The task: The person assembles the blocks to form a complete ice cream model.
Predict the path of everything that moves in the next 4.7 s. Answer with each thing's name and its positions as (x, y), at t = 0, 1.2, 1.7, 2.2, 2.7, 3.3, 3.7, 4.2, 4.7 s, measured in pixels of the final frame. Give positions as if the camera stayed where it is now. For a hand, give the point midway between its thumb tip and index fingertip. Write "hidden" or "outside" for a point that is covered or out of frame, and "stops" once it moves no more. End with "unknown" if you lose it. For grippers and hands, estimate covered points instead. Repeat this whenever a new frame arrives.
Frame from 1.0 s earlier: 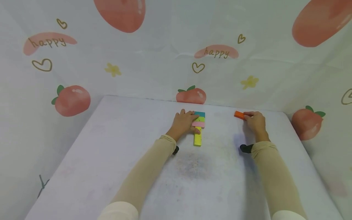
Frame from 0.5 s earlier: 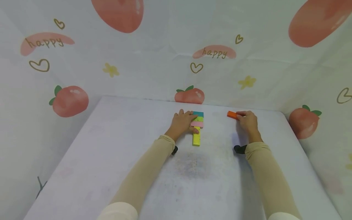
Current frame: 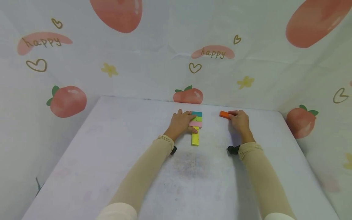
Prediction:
orange block: (225, 115) (215, 113) (210, 113) (207, 112) (206, 111) (206, 112) (205, 111) (203, 111) (201, 111)
right hand: (229, 114) (217, 112) (213, 111) (210, 110) (209, 110) (209, 110) (208, 110) (205, 109) (203, 109)

